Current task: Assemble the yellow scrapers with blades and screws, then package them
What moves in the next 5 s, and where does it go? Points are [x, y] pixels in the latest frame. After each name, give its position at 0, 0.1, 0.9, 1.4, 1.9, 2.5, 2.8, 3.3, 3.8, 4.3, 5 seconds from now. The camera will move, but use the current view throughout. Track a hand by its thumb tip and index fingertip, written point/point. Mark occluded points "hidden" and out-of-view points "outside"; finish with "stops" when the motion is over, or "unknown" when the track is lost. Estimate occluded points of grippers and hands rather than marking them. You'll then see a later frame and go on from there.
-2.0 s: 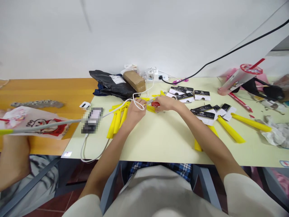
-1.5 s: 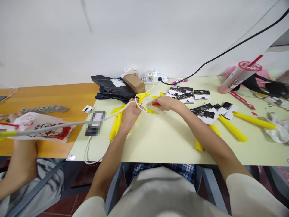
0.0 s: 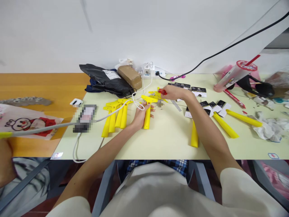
red-handled screwdriver: [163, 92] [164, 92] [161, 88] [159, 87] [159, 87] [158, 93] [158, 94] [159, 94] [155, 103] [162, 91] [154, 98]
yellow scraper handle: [148, 112] [147, 112] [148, 117] [147, 118] [148, 118] [150, 117] [151, 118] [150, 116] [143, 111] [148, 116] [153, 122]
small yellow clamp plate: [156, 95] [156, 95] [151, 95] [150, 96] [151, 96] [150, 97] [150, 98] [151, 95] hidden hidden hidden
left hand: [151, 105]/[149, 105] [151, 105]/[149, 105] [154, 106]/[153, 105] [152, 107]/[151, 103] [153, 108]/[152, 101] [154, 105]/[152, 102] [153, 104]/[152, 102] [150, 103]/[147, 102] [140, 97]/[138, 98] [150, 103]/[145, 103] [157, 109]/[155, 107]
right hand: [162, 97]/[167, 95] [163, 97]/[167, 94] [151, 96]/[154, 96] [149, 95]/[149, 89] [149, 96]/[153, 90] [154, 99]/[159, 100] [154, 101]/[161, 99] [154, 98]/[161, 97] [157, 110]/[158, 107] [162, 95]/[164, 96] [152, 105]/[154, 104]

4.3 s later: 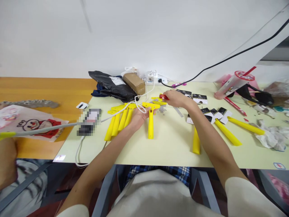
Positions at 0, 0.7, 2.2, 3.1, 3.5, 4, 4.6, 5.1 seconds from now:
red-handled screwdriver: [164, 97] [157, 103] [160, 105] [159, 104] [159, 104] [161, 104] [165, 98] [162, 101]
yellow scraper handle: [151, 121] [156, 127] [156, 129] [155, 129] [155, 130] [151, 127] [155, 119] [151, 122]
left hand: [153, 108]/[149, 108] [160, 114]/[158, 112] [162, 115]/[160, 113] [160, 115]/[160, 113] [160, 115]/[160, 113] [159, 113]/[153, 109] [162, 118]/[166, 110] [160, 113]/[154, 110]
right hand: [165, 101]/[166, 102] [155, 110]/[156, 109] [160, 112]/[160, 111] [159, 111]/[161, 110] [158, 111]/[160, 108] [159, 110]/[165, 107] [162, 105]/[170, 103] [161, 107]/[164, 107]

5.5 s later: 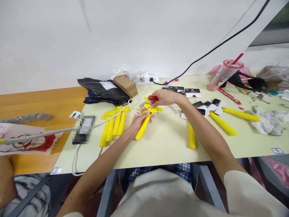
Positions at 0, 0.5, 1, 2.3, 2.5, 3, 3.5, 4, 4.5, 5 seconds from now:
red-handled screwdriver: [155, 99] [158, 106] [158, 105] [154, 104] [153, 103] [155, 94] [175, 78] [170, 81] [165, 85] [163, 84]
yellow scraper handle: [145, 123] [139, 117] [137, 118] [143, 121] [143, 121] [140, 118] [143, 119] [142, 120] [143, 121] [144, 122]
left hand: [151, 113]/[148, 110] [142, 107]/[138, 104] [140, 110]/[138, 103] [148, 111]/[143, 108] [147, 111]/[143, 108] [143, 108]/[139, 106] [146, 110]/[142, 107] [146, 110]/[142, 108] [146, 111]/[143, 108] [148, 113]/[145, 110]
right hand: [152, 106]/[157, 103] [161, 112]/[160, 110] [159, 111]/[159, 109] [160, 105]/[160, 108] [159, 104]/[158, 107] [148, 98]/[154, 98] [158, 56]/[166, 85] [150, 69]/[162, 88] [150, 76]/[159, 91] [152, 73]/[158, 89]

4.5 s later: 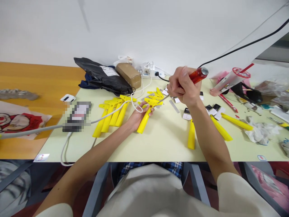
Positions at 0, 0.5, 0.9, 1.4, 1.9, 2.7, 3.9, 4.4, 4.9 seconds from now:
red-handled screwdriver: [189, 81] [183, 80] [172, 74] [173, 72] [177, 78] [174, 80] [171, 83] [170, 82] [174, 81]
right hand: [178, 67]/[176, 87] [177, 65]/[173, 84] [175, 67]/[168, 68] [171, 71]/[172, 56] [172, 83]/[170, 67] [170, 89]/[166, 68] [168, 92]/[167, 75] [166, 90]/[166, 76] [169, 87]/[172, 73]

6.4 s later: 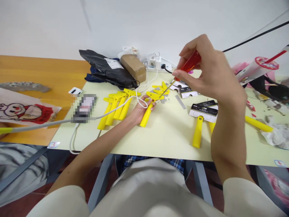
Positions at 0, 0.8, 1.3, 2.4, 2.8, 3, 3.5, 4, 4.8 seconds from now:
red-handled screwdriver: [183, 71] [184, 73] [181, 72] [180, 72] [183, 72] [187, 68] [181, 71] [187, 67] [190, 62]
yellow scraper handle: [148, 111] [148, 110] [148, 110] [147, 110] [147, 110] [147, 109] [143, 104] [144, 105] [149, 111]
left hand: [154, 100]/[148, 97] [153, 100]/[147, 97] [153, 100]/[147, 97] [154, 99]/[147, 96] [154, 99]/[148, 96] [153, 98]/[147, 96] [145, 92]/[140, 91] [148, 93]/[143, 92] [156, 102]/[151, 99]
right hand: [177, 81]/[178, 61] [177, 83]/[182, 66] [174, 84]/[179, 65] [172, 81]/[180, 67] [172, 79]/[180, 70] [177, 73]/[187, 60] [173, 71]/[179, 62] [179, 66]/[188, 58] [179, 70]/[192, 51]

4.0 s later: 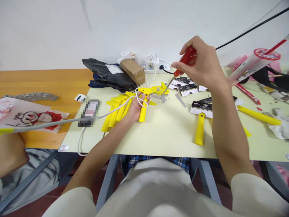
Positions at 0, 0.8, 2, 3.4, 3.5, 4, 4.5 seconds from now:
red-handled screwdriver: [181, 66] [181, 61] [169, 73] [171, 74] [172, 75] [172, 73] [171, 73]
yellow scraper handle: [144, 106] [149, 111] stops
left hand: [147, 94]/[142, 93] [156, 102]/[151, 99] stops
right hand: [173, 66]/[181, 57] [172, 69]/[182, 51] [163, 80]/[164, 65] [166, 82]/[169, 70] [166, 83]/[169, 71] [166, 82]/[168, 68] [166, 79]/[169, 66]

